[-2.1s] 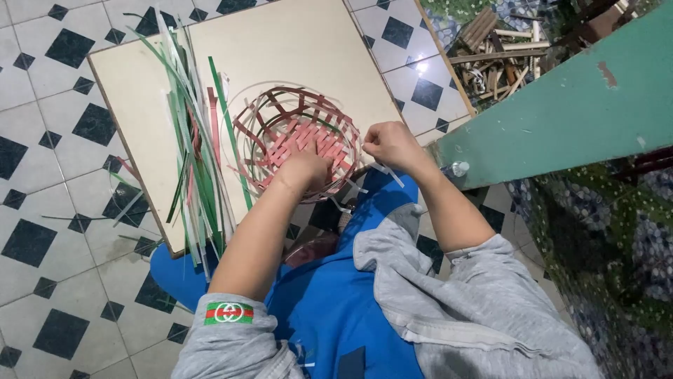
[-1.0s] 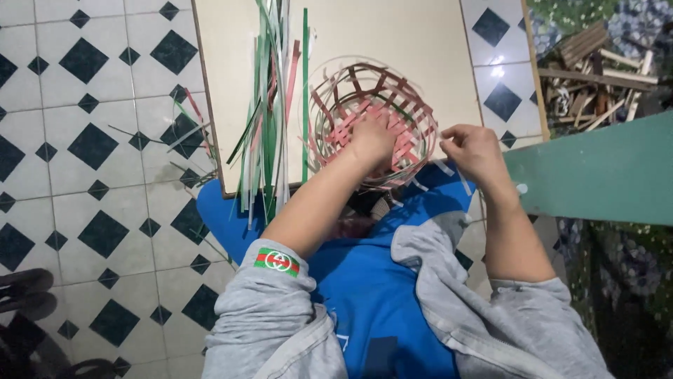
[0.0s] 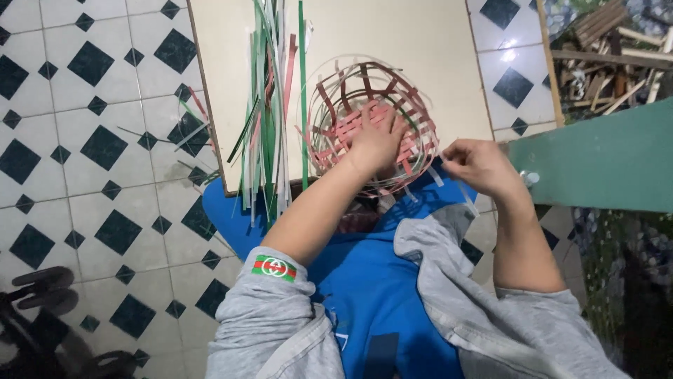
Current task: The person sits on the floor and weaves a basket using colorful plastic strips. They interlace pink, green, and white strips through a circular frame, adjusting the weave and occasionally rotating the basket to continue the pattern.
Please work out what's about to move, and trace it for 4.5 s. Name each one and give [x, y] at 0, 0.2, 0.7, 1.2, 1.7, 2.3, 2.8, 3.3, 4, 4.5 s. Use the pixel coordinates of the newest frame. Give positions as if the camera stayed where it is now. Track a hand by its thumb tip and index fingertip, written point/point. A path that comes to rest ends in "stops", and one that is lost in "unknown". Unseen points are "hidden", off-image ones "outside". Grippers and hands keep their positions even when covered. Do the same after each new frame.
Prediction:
white plastic strip: [446, 160] [442, 157] [436, 139] [440, 148] [443, 157] [453, 175] [441, 145] stops
left hand: [402, 144]/[404, 131] [403, 141]/[405, 123] [385, 157]/[401, 129] [385, 159]/[399, 129] [387, 150]/[399, 128] [390, 144]/[399, 130] [399, 147]/[403, 131] [393, 143]/[401, 134] [389, 146]/[402, 131] [381, 157]/[404, 123]
right hand: [444, 161]/[443, 159] [441, 157]/[440, 148] [433, 136]/[436, 135] [438, 152]/[441, 143] [445, 163]/[444, 157] [465, 189]/[460, 179] [455, 96]/[459, 104] [390, 93]/[392, 88] [389, 93]/[381, 89] [381, 84]/[374, 86]

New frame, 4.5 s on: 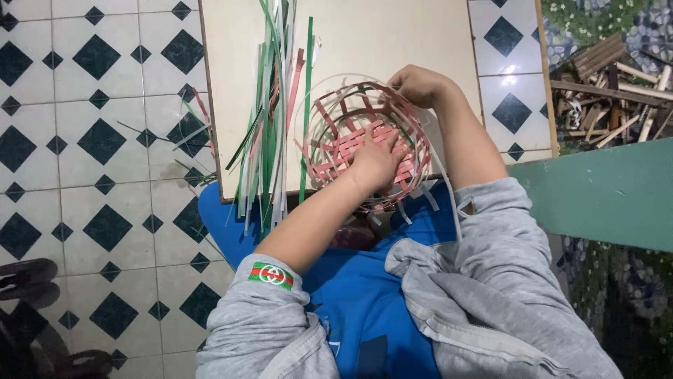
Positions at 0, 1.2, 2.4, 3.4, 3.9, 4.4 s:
left hand: [382, 176]/[407, 144] [389, 184]/[407, 145] [390, 161]/[399, 153] [387, 161]/[394, 146] [387, 163]/[390, 154] [394, 177]/[401, 158]
right hand: [388, 105]/[381, 106] [387, 110]/[373, 94] [389, 116]/[389, 118] [378, 109]/[390, 114] [377, 104]/[384, 108] [386, 96]/[392, 105]

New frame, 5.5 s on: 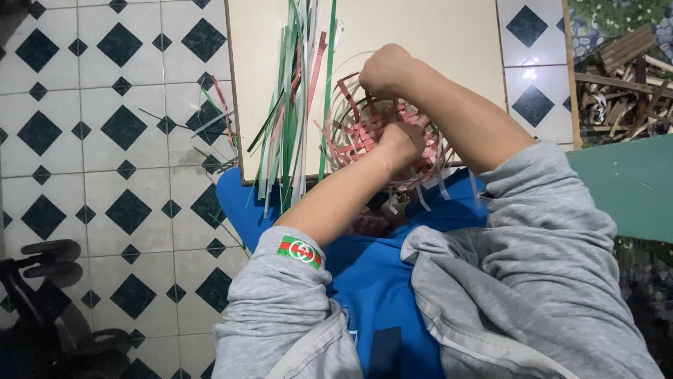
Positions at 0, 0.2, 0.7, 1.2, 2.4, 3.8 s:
white plastic strip: [472, 179] [472, 179] [472, 179] [490, 188] hidden hidden
left hand: [408, 141]/[410, 139] [404, 141]/[415, 139] [416, 148]/[424, 143] [423, 150]/[426, 132] [407, 156]/[407, 140] [406, 155]/[413, 145]
right hand: [387, 79]/[392, 89] [389, 80]/[395, 86] [480, 131]/[477, 135] [468, 186]/[464, 181] [395, 99]/[404, 107] [380, 100]/[371, 96]

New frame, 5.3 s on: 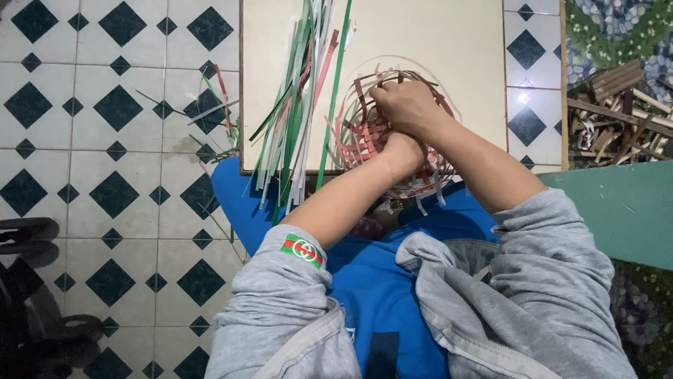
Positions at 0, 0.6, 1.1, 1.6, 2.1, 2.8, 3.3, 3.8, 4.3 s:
left hand: [415, 149]/[413, 152] [416, 148]/[413, 149] [423, 156]/[419, 148] [421, 150]/[416, 149] [423, 148]/[420, 149] [417, 140]/[411, 141] [418, 150]/[413, 149] [412, 162]/[430, 144] [420, 132]/[433, 123]
right hand: [380, 101]/[382, 99] [378, 105]/[374, 103] [390, 110]/[370, 102] [378, 115]/[369, 106] [376, 102]/[371, 103] [379, 101]/[383, 102] [367, 125]/[381, 127] [347, 120]/[358, 121] [390, 89]/[393, 97]

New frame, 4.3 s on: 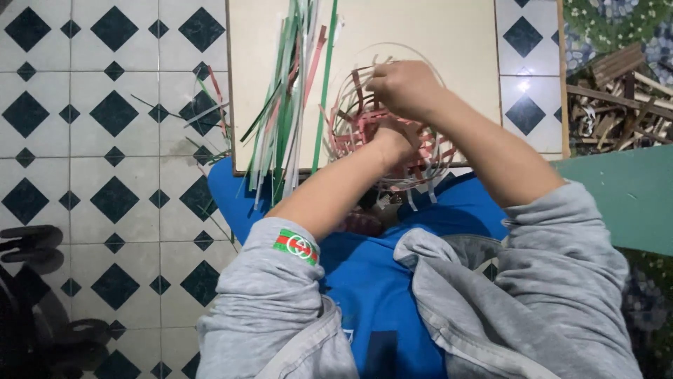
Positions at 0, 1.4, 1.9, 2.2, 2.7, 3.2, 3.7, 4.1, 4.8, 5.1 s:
pink woven basket: [391, 126] [394, 124] [396, 125] [397, 126] [394, 128] [404, 131] [388, 131] [383, 129] [383, 127] [405, 100]
left hand: [412, 129]/[426, 119] [412, 131]/[411, 142] [404, 133]/[404, 143] [406, 136]/[407, 145] [404, 153]/[423, 141] [398, 77]/[393, 93] [367, 68]/[376, 78] [382, 87]/[393, 19] [324, 116]/[319, 88] [335, 55]/[322, 27]
right hand: [379, 86]/[382, 95] [358, 109]/[372, 107] [366, 114]/[367, 110] [376, 108]/[368, 101] [471, 91]/[465, 75] [494, 142]/[493, 128] [441, 145]/[448, 127] [444, 124]/[445, 116] [476, 153]/[453, 122] [533, 122]/[491, 101]

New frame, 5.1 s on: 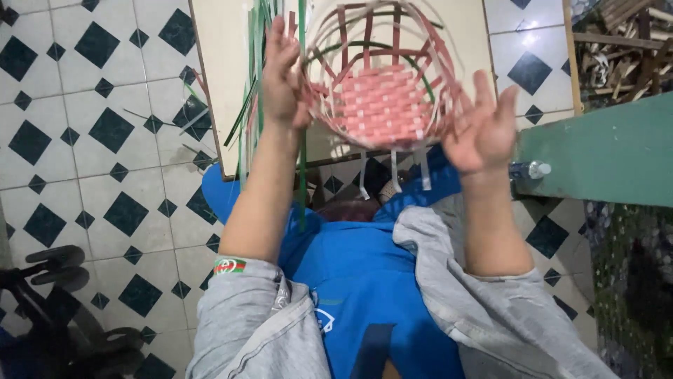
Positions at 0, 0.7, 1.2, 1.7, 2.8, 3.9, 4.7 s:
pink woven basket: [379, 82] [372, 103] stops
white plastic strip: hidden hidden hidden hidden [247, 112] [432, 162] [458, 139]
left hand: [296, 46]/[280, 17] [256, 104]/[252, 103] [302, 187]/[297, 165] [285, 134]/[277, 122] [247, 111]/[249, 107] [391, 159]/[392, 155] [360, 165]/[350, 163]
right hand: [519, 87]/[476, 69] [514, 108]/[507, 95] [453, 134]/[449, 130] [418, 143]/[419, 141] [435, 146]/[434, 141] [449, 162]/[446, 162] [472, 140]/[467, 135]

